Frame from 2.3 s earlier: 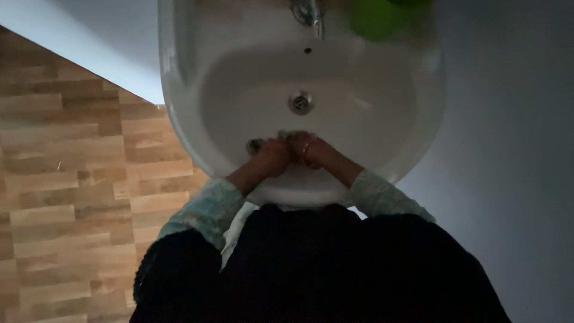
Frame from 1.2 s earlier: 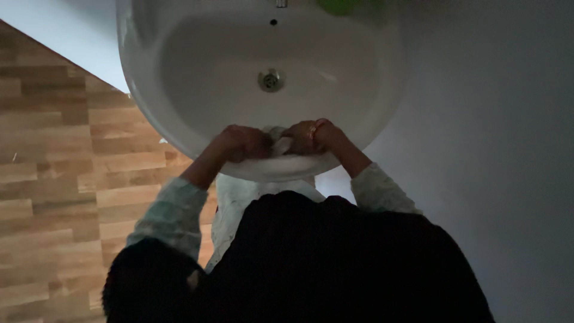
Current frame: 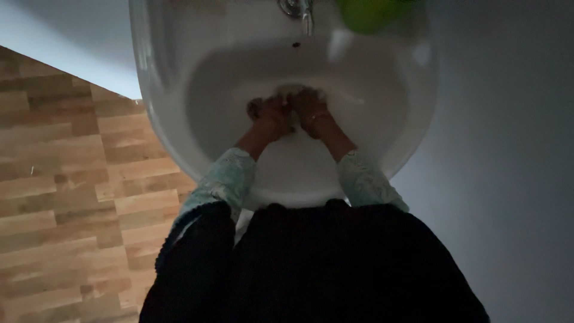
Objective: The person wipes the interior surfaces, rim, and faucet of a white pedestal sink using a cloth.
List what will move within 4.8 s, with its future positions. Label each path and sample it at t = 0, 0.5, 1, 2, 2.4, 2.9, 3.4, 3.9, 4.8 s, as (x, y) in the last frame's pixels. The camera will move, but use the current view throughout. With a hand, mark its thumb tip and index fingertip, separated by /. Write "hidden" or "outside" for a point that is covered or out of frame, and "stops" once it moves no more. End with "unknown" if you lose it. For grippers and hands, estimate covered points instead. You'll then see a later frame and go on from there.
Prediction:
crumpled white cloth: (287, 95) (292, 147) (289, 153) (292, 97) (299, 127) (289, 117) (286, 91) (317, 144) (228, 168)
left hand: (295, 133)/(289, 102) (291, 164)/(280, 150) (286, 168)/(287, 156) (298, 126)/(292, 103) (303, 138)/(292, 131) (291, 135)/(284, 128) (297, 126)/(288, 108) (323, 168)/(316, 147) (233, 194)/(228, 177)
right hand: (312, 127)/(291, 100) (303, 163)/(294, 147) (309, 173)/(302, 164) (298, 119)/(293, 105) (305, 136)/(302, 128) (304, 138)/(295, 124) (294, 104)/(299, 91) (333, 153)/(331, 141) (244, 191)/(235, 170)

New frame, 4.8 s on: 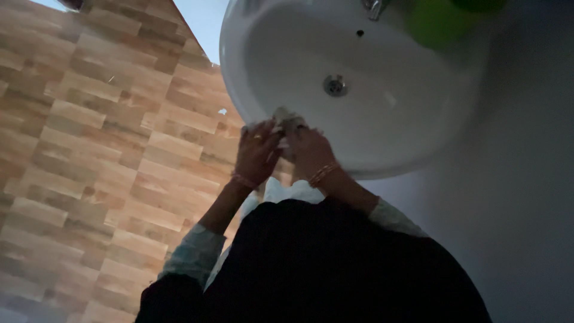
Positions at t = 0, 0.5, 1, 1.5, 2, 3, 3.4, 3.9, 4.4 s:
crumpled white cloth: (284, 125) (302, 114) (252, 106) (173, 47) (167, 16) (302, 157) (287, 160) (333, 167) (318, 89)
left hand: (278, 150)/(282, 132) (292, 145)/(300, 126) (243, 142)/(238, 110) (175, 78)/(168, 57) (167, 34)/(163, 26) (288, 184)/(298, 160) (276, 176)/(283, 161) (315, 180)/(315, 175) (307, 122)/(315, 100)
right hand: (289, 152)/(289, 129) (315, 137)/(307, 118) (254, 129)/(252, 110) (181, 83)/(166, 48) (175, 35)/(164, 21) (313, 182)/(300, 163) (287, 174)/(277, 160) (346, 184)/(334, 165) (328, 116)/(321, 93)

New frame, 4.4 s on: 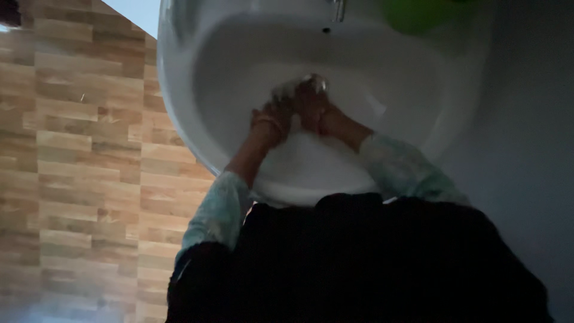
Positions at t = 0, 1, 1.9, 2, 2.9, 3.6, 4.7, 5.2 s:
crumpled white cloth: (287, 93) (301, 151) (299, 72) (298, 69) (297, 143) (264, 107) (298, 106) (337, 115)
left hand: (283, 132)/(287, 105) (289, 162)/(284, 155) (288, 115)/(295, 85) (287, 114)/(294, 80) (273, 155)/(276, 150) (261, 131)/(261, 118) (276, 111)/(276, 105) (324, 131)/(322, 127)
right hand: (305, 120)/(291, 96) (312, 167)/(310, 152) (302, 89)/(298, 69) (312, 95)/(305, 71) (307, 154)/(299, 141) (269, 125)/(271, 112) (305, 115)/(303, 106) (345, 131)/(340, 120)

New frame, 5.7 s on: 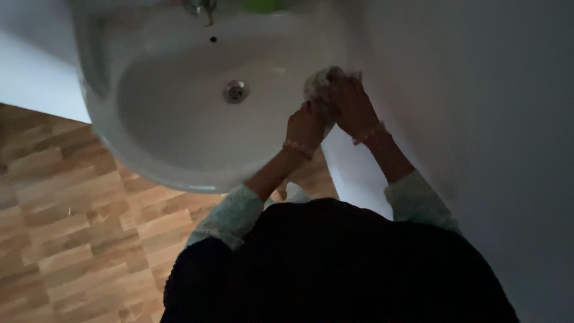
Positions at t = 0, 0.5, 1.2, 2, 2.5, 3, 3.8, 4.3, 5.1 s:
crumpled white cloth: (321, 86) (320, 19) (302, 149) (300, 152) (274, 173) (157, 113) (142, 71) (169, 151) (198, 147)
left hand: (319, 119)/(315, 107) (316, 57)/(317, 30) (280, 170)/(287, 158) (282, 161)/(281, 160) (272, 191)/(271, 169) (167, 146)/(156, 124) (148, 102)/(134, 82) (167, 170)/(158, 152) (200, 161)/(191, 142)
right hand: (328, 101)/(323, 86) (329, 33)/(326, 16) (299, 174)/(301, 150) (302, 158)/(316, 150) (277, 182)/(279, 180) (170, 134)/(161, 117) (160, 94)/(141, 77) (185, 176)/(172, 160) (210, 164)/(209, 142)

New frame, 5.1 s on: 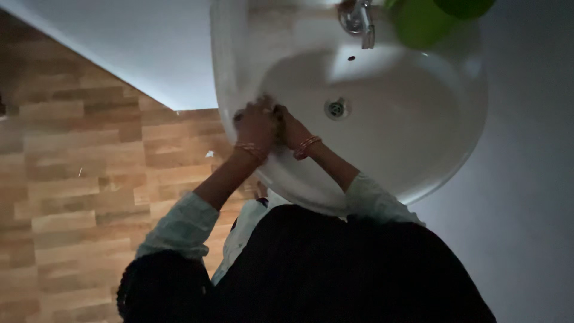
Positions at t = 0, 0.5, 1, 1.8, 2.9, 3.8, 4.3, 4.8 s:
crumpled white cloth: (268, 108) (324, 87) (327, 132) (314, 129) (319, 158) (324, 88) (325, 118) (301, 157)
left hand: (271, 120)/(267, 100) (306, 120)/(307, 102) (318, 144)/(315, 139) (321, 151)/(317, 140) (315, 168)/(301, 171) (309, 125)/(320, 106) (317, 139)/(319, 127) (288, 169)/(277, 172)
right hand: (272, 129)/(276, 107) (328, 100)/(327, 94) (339, 146)/(328, 133) (326, 140)/(328, 137) (328, 167)/(314, 159) (329, 104)/(331, 94) (338, 131)/(337, 124) (311, 168)/(299, 159)

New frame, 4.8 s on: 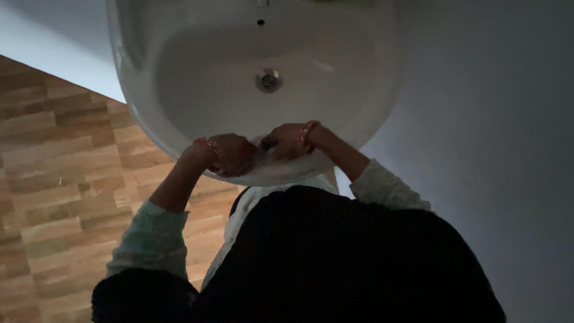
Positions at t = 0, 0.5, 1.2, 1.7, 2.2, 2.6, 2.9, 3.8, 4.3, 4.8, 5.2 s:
crumpled white cloth: (263, 148) (256, 100) (314, 98) (261, 93) outside outside (215, 7) outside outside (241, 19) (256, 59)
left hand: (250, 163)/(240, 168) (254, 131)/(254, 126) (309, 121)/(309, 119) (259, 108)/(251, 107) (172, 7)/outside (181, 2)/outside (216, 43)/(217, 13) outside (209, 10)/outside (257, 59)/(249, 43) (258, 86)/(258, 80)
right hand: (275, 158)/(264, 151) (260, 110)/(260, 104) (325, 102)/(321, 97) (270, 102)/(261, 91) outside outside (233, 34)/(230, 16) outside (218, 1)/outside (250, 46)/(245, 26) (265, 69)/(268, 49)

